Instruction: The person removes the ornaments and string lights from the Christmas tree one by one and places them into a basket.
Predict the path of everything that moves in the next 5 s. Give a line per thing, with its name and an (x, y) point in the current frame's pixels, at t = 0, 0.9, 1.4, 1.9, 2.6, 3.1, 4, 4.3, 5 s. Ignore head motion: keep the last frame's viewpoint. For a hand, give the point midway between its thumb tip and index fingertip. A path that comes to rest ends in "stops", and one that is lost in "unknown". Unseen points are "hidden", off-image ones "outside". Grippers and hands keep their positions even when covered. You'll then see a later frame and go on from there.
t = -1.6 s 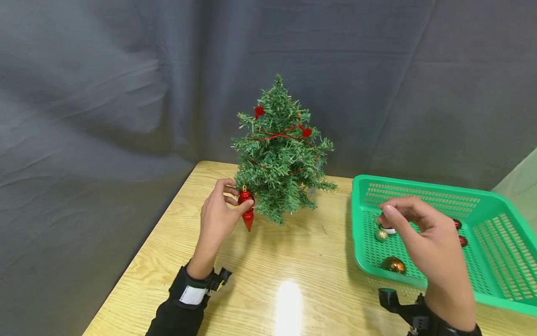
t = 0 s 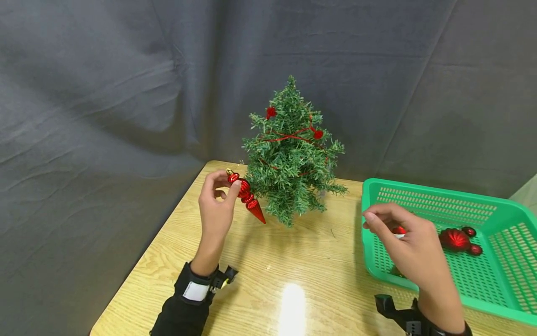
red finial ornament: (247, 195) (287, 226) (303, 233) (318, 227) (376, 213) (405, 191) (423, 211) (425, 212) (432, 214)
left hand: (241, 177) (286, 215) (296, 227) (293, 220) (287, 216) (286, 214) stops
right hand: (371, 218) (315, 233) (304, 240) (322, 232) (380, 213) (414, 196) (433, 213) (438, 214) (444, 216)

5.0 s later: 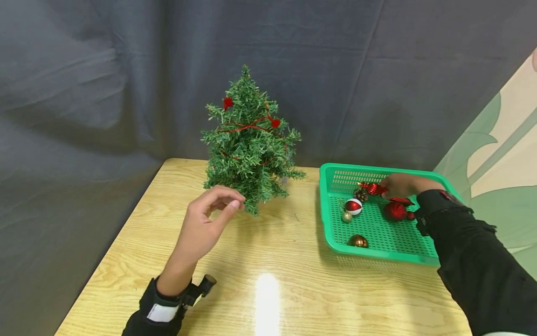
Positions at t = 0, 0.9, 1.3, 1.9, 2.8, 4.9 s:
right hand: (387, 193) (393, 203) (384, 190) (358, 217) (332, 215) (337, 220)

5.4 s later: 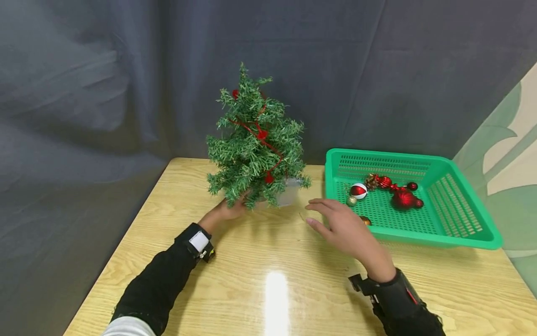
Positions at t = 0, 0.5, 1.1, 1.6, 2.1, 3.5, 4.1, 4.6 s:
small artificial Christmas tree: (254, 145) (254, 145) (254, 145) (255, 142) hidden (258, 145) (268, 149) (273, 151)
red string lights with clear battery box: (287, 193) (279, 195) (290, 193) (308, 184) (312, 184) (305, 204) (298, 207) (299, 207)
right hand: (312, 214) (291, 204) (299, 198) (318, 185) (321, 184) (313, 202) (308, 205) (308, 206)

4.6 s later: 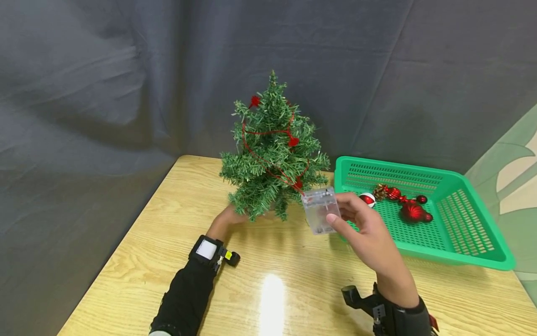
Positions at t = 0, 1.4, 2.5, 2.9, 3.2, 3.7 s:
red string lights with clear battery box: (321, 210) (317, 217) (285, 228) (283, 227) (286, 229) (312, 221)
right hand: (333, 209) (328, 218) (294, 229) (288, 223) (291, 217) (318, 207)

